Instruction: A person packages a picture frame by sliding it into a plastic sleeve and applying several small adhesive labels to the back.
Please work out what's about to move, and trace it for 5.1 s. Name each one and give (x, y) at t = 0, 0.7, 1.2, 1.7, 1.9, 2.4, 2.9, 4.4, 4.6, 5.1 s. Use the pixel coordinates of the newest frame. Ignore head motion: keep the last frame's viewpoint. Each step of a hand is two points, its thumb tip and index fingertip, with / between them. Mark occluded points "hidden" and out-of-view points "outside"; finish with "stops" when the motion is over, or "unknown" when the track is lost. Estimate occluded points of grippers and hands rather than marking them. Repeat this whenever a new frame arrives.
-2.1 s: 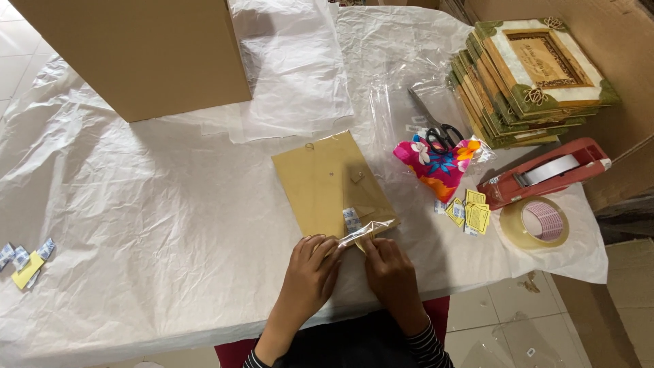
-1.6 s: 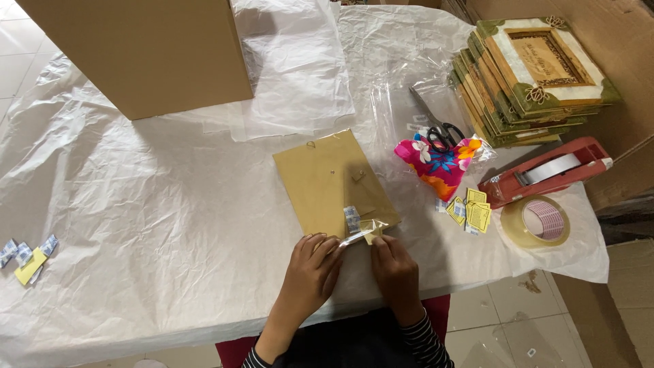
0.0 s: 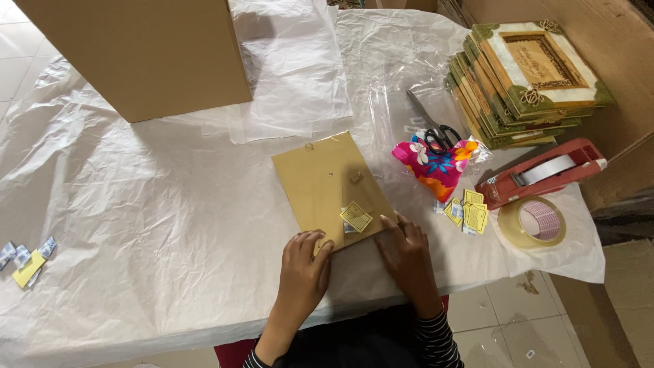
picture frame in clear plastic sleeve: (333, 192) (329, 192) (334, 196) (332, 197) (332, 197) (341, 208) (343, 224) (340, 227) stops
left hand: (325, 254)/(330, 244) (322, 253)/(315, 241) (318, 253)/(307, 243) (313, 254)/(308, 250) (313, 253)/(307, 249) (296, 247)/(298, 232) (290, 245)/(291, 222) (311, 220)/(305, 221) (312, 222)/(307, 224) (307, 223)/(314, 228)
right hand: (378, 240)/(384, 216) (373, 244)/(379, 232) (373, 244)/(384, 225) (369, 244)/(379, 240) (360, 254)/(375, 242) (380, 236)/(388, 232) (393, 220)/(398, 210) (378, 207)/(384, 203) (376, 208)/(384, 205) (373, 210)/(384, 210)

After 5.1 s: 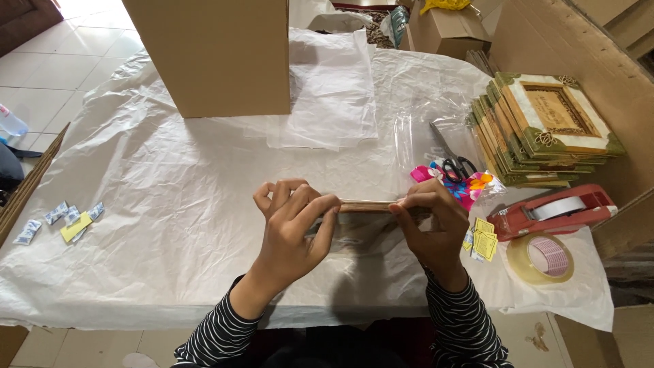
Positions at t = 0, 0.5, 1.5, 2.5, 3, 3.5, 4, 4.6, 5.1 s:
picture frame in clear plastic sleeve: (358, 212) (360, 212) (353, 220) (340, 213) (340, 215) (341, 213) (342, 211) (344, 215) (344, 218)
left hand: (335, 203)/(340, 208) (335, 208)/(348, 210) (382, 249)/(363, 207) (371, 239)/(350, 212) (373, 244)/(349, 214) (374, 244)/(350, 211) (374, 241)/(352, 208) (377, 247)/(353, 212) (376, 250)/(354, 215)
right hand: (391, 202)/(400, 205) (389, 200)/(396, 197) (466, 203)/(470, 191) (527, 217)/(523, 219) (525, 214)/(529, 208) (541, 213)/(531, 209) (542, 215)/(532, 209) (546, 220)/(533, 216) (525, 214)/(524, 213)

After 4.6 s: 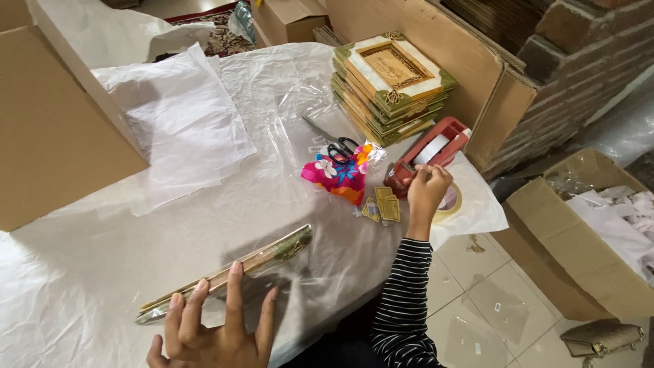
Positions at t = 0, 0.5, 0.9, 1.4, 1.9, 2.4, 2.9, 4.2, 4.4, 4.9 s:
strip of clear tape: (419, 167) (402, 171) (407, 166) (407, 166) (406, 169) (402, 172) (397, 178) (400, 167) (401, 164) (406, 168)
right hand: (425, 167)/(415, 167) (409, 169)/(409, 167) (405, 168)/(396, 172) (403, 168)/(397, 171) (401, 169)/(399, 175) (400, 171)/(392, 177) (397, 177)/(393, 183) (397, 167)/(388, 177) (399, 166)/(390, 175) (407, 170)/(395, 178)

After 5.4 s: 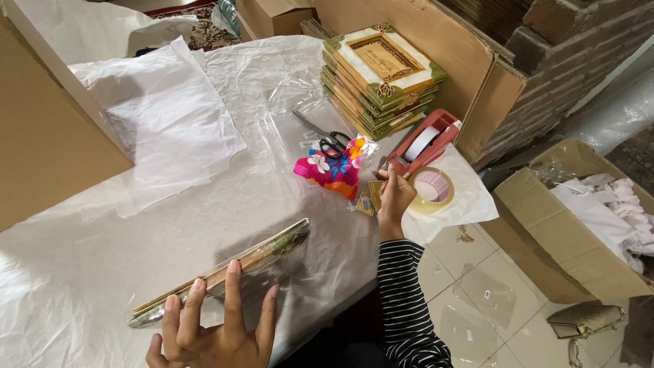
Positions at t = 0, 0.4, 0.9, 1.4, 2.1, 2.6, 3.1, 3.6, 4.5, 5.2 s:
right hand: (392, 165)/(379, 170) (393, 163)/(379, 174) (393, 162)/(379, 176) (393, 162)/(380, 176) (393, 162)/(381, 176) (392, 163)/(384, 185) (394, 163)/(384, 180) (391, 166)/(384, 175) (395, 162)/(386, 173) (395, 162)/(393, 170)

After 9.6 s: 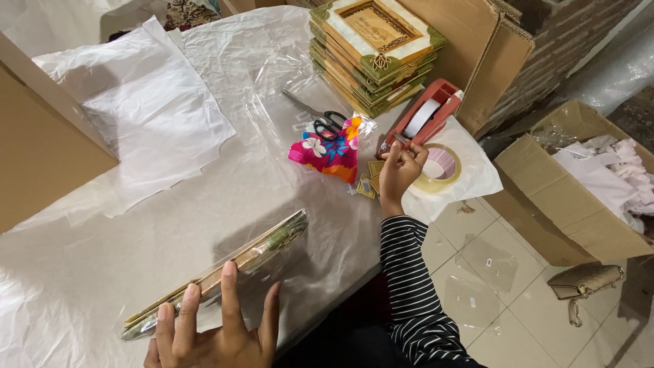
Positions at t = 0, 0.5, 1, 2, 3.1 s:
left hand: (280, 282)/(228, 268) (281, 283)/(226, 269) (281, 282)/(227, 269) (283, 284)/(267, 273) (276, 279)/(223, 268)
right hand: (396, 142)/(384, 153) (398, 142)/(385, 153) (398, 143)/(390, 150) (401, 144)/(398, 146) (400, 147)/(407, 146)

